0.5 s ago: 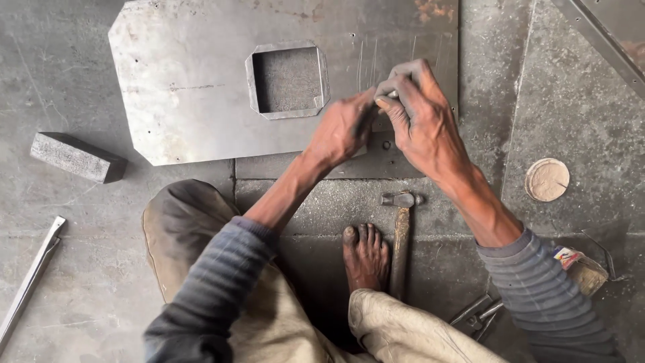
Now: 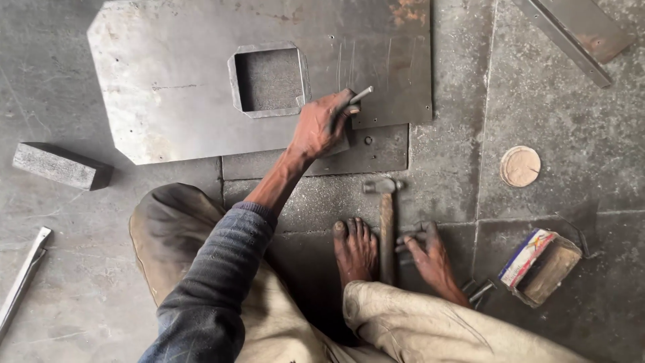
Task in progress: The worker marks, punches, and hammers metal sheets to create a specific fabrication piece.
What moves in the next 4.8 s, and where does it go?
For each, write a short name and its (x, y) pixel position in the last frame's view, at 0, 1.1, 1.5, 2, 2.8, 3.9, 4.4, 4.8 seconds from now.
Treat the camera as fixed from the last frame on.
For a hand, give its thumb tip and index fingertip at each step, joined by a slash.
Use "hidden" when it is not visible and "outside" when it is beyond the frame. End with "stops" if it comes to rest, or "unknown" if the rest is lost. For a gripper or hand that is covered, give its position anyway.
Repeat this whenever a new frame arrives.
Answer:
wooden-handled ball-peen hammer: (386, 222) (418, 163) (386, 246) (386, 246) (386, 246) (412, 226) (369, 129) (377, 130)
slender pointed metal punch tool: (355, 99) (349, 105) (348, 114) (365, 149) (363, 98) (437, 257) (410, 177) (407, 183)
left hand: (354, 108)/(350, 106) (353, 110)/(344, 108) (346, 123)/(336, 76) (341, 135)/(325, 78) (338, 141)/(326, 83) (294, 159)/(313, 123) (291, 159)/(313, 122) (292, 162)/(300, 135)
right hand: (396, 241)/(406, 233) (428, 201)/(437, 183) (361, 106)/(360, 103) (364, 165)/(359, 166) (379, 92)/(371, 99) (418, 257)/(427, 227) (392, 170)/(387, 136) (391, 175)/(389, 147)

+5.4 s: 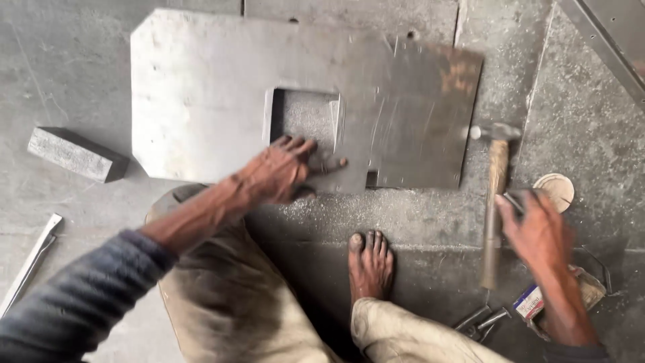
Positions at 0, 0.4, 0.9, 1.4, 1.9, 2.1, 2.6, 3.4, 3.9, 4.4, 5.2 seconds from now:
metal sheet with square cutout: (300, 106) (297, 127) (295, 133) (295, 133) (295, 133) (295, 133) (295, 133) (295, 133) (282, 124) (284, 137) (282, 140)
wooden-handled ball-peen hammer: (496, 187) (505, 204) (505, 204) (505, 204) (543, 211) (525, 204) (557, 196) (580, 245) (580, 245) (518, 214) (412, 172)
slender pointed metal punch tool: (514, 204) (449, 123) (413, 103) (366, 70) (394, 124) (380, 123) (381, 129) (379, 69) (436, 201) hidden hidden
left hand: (314, 190)/(332, 158) (333, 162)/(337, 148) (395, 120)/(400, 108) (383, 86)/(379, 90) (384, 127)/(397, 115) (376, 136)/(387, 123) (376, 135)/(378, 124) (348, 173)/(356, 99) (336, 102)/(334, 60) (336, 89)/(316, 59) (335, 91)/(307, 74)
right hand: (502, 199)/(513, 185) (486, 119)/(474, 119) (423, 101)/(429, 88) (499, 229)/(534, 228) (521, 239)/(533, 229) (495, 233)/(531, 182) (496, 228)/(516, 184) (377, 94)/(376, 81) (432, 170)/(441, 178) (470, 213)/(487, 193) (408, 174)/(408, 147)

